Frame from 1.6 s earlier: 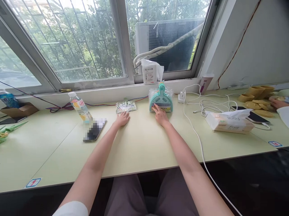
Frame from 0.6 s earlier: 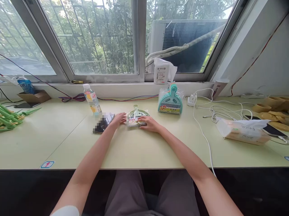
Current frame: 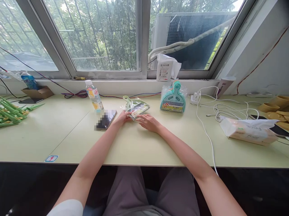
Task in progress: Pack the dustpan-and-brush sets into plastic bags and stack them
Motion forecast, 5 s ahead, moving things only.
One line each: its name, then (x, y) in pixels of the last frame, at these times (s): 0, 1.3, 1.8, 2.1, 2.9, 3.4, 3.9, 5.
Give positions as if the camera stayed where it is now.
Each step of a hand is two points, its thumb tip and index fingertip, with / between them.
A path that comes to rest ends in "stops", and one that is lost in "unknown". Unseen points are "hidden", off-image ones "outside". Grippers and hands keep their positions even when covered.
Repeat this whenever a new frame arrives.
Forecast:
light green dustpan: (137, 108) (141, 106) (141, 111) (140, 111) (141, 113) (142, 113) (148, 109) (137, 115)
light green hand brush: (137, 108) (142, 107) (142, 111) (140, 111) (142, 113) (143, 113) (149, 109) (137, 116)
yellow printed label card: (140, 112) (148, 115) (149, 115) (148, 115) (154, 114) (155, 114) (159, 111) (160, 121)
clear plastic bag: (136, 107) (141, 105) (141, 108) (139, 108) (140, 111) (139, 113) (118, 106) (129, 103)
left hand: (133, 113)/(132, 110) (136, 117)/(136, 108) (129, 108)/(131, 110) (125, 107)/(127, 108) (125, 107)/(126, 109) (128, 107)/(127, 110) (113, 105)/(113, 105) (129, 109)/(129, 109)
right hand: (140, 123)/(136, 121) (148, 111)/(150, 108) (148, 111)/(152, 108) (147, 110)/(151, 108) (149, 110)/(151, 107) (149, 110)/(151, 107) (156, 107)/(160, 106) (153, 116)/(151, 113)

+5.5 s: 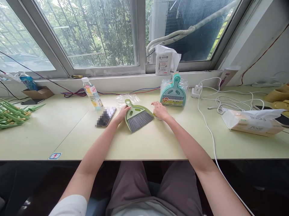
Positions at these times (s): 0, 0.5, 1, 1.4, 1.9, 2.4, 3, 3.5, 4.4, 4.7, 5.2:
light green dustpan: (138, 116) (136, 115) (139, 117) (142, 122) (144, 122) (137, 119) (129, 119) (128, 119) (128, 119) (128, 119) (130, 118)
light green hand brush: (138, 118) (136, 116) (139, 119) (142, 123) (144, 122) (157, 102) (153, 120) (154, 119) (154, 119) (153, 120) (152, 116)
yellow printed label card: (157, 115) (166, 118) (174, 113) stops
left hand: (131, 107)/(132, 107) (129, 107)/(130, 107) (132, 107)/(134, 108) (137, 108)/(138, 112) (139, 108)/(140, 111) (131, 106)/(134, 109) (127, 110)/(126, 112) (117, 103)/(119, 105) (117, 104)/(120, 106) (125, 106)/(124, 108) (125, 111)/(123, 112)
right hand: (156, 110)/(152, 105) (156, 118)/(156, 115) (157, 107)/(157, 107) (139, 115)/(142, 115) (140, 115)/(143, 115) (154, 98)/(151, 102) (151, 115)/(153, 115) (160, 102)/(159, 103) (157, 106)/(157, 107) (150, 113)/(153, 113) (149, 111)/(152, 110)

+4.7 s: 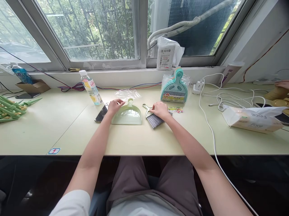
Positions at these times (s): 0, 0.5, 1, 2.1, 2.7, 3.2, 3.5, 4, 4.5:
light green dustpan: (128, 115) (130, 114) (149, 119) (149, 120) (148, 120) (145, 115) (143, 113) stops
light green hand brush: (153, 116) (152, 112) (149, 119) (149, 120) (148, 120) (145, 116) (144, 114) stops
left hand: (125, 102)/(123, 104) (125, 106)/(123, 108) (140, 111)/(137, 116) (135, 111)/(140, 110) (136, 111)/(140, 111) (143, 104)/(142, 99) (141, 109)/(141, 106) (138, 109)/(139, 104) (139, 109)/(139, 105)
right hand: (150, 109)/(154, 109) (150, 107)/(152, 106) (144, 112)/(146, 111) (143, 113)/(145, 113) (143, 114)/(145, 113) (143, 107)/(146, 108) (159, 105)/(159, 103) (170, 115)/(169, 111) (171, 117)/(173, 112)

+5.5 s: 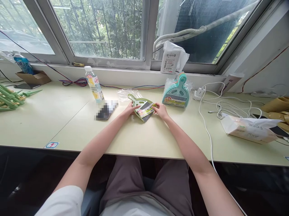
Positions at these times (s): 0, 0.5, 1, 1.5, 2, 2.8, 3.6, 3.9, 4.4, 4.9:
light green dustpan: (143, 108) (144, 104) (144, 103) (146, 102) (150, 102) (148, 105) (146, 103) (153, 102) (150, 96) (147, 95)
light green hand brush: (143, 108) (144, 104) (144, 102) (147, 102) (150, 102) (148, 105) (147, 103) (153, 101) (151, 96) (148, 95)
yellow printed label card: (147, 110) (148, 108) (149, 105) (151, 104) (155, 104) (153, 106) (151, 104) (156, 104) (154, 100) (151, 100)
clear plastic bag: (127, 94) (127, 94) (127, 94) (127, 94) (131, 98) (127, 97) (134, 91) (136, 92) (144, 85) (146, 88)
left hand: (141, 107)/(138, 102) (143, 109)/(136, 98) (144, 108)/(135, 96) (134, 103)/(132, 100) (132, 106)/(132, 104) (126, 107)/(129, 105) (131, 106)/(135, 97) (133, 107)/(137, 98) (137, 102)/(134, 91) (138, 98)/(141, 98)
right hand: (151, 107)/(152, 107) (155, 103)/(159, 98) (148, 106)/(149, 104) (151, 105)/(152, 104) (154, 105)/(155, 104) (153, 107)/(154, 105) (150, 106)/(151, 104) (156, 105)/(157, 104) (154, 101)/(156, 100) (151, 102)/(153, 100)

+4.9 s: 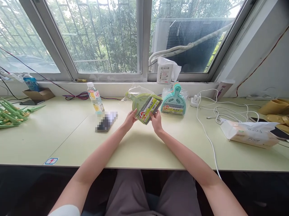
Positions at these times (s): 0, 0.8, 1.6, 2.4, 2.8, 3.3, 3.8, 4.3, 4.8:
light green dustpan: (145, 106) (146, 106) (146, 106) (144, 104) (144, 106) (145, 106) (143, 107) (141, 107) (139, 110)
light green hand brush: (146, 106) (147, 106) (147, 106) (144, 104) (145, 106) (145, 106) (144, 107) (142, 107) (139, 109)
yellow printed label card: (149, 110) (152, 112) (152, 112) (148, 110) (150, 112) (150, 111) (148, 112) (145, 112) (141, 115)
clear plastic bag: (142, 101) (143, 105) (144, 104) (143, 102) (144, 104) (144, 105) (143, 106) (141, 107) (139, 111)
left hand: (137, 109)/(140, 109) (144, 115)/(147, 112) (145, 116)/(146, 114) (147, 119)/(150, 115) (142, 114)/(145, 110) (143, 117)/(142, 112) (142, 116)/(140, 111) (139, 116)/(140, 112) (134, 115)/(137, 113)

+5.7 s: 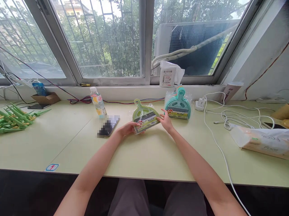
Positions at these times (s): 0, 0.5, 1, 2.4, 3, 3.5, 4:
light green dustpan: (144, 116) (150, 111) (181, 115) (178, 105) stops
light green hand brush: (145, 116) (151, 111) (181, 117) (178, 107) stops
yellow printed label card: (147, 122) (152, 118) (180, 123) (177, 113) stops
clear plastic bag: (144, 116) (150, 111) (181, 115) (178, 105) stops
left hand: (140, 125)/(144, 125) (145, 124)/(144, 118) (171, 128)/(175, 121) (166, 112)/(165, 107) (165, 110)/(164, 111) (164, 110)/(163, 110) (148, 115)/(149, 113)
right hand: (156, 117)/(159, 110) (163, 115)/(162, 112) (191, 124)/(191, 123) (189, 115)/(191, 114) (190, 115)/(192, 113) (192, 114)/(193, 114) (194, 115)/(195, 115)

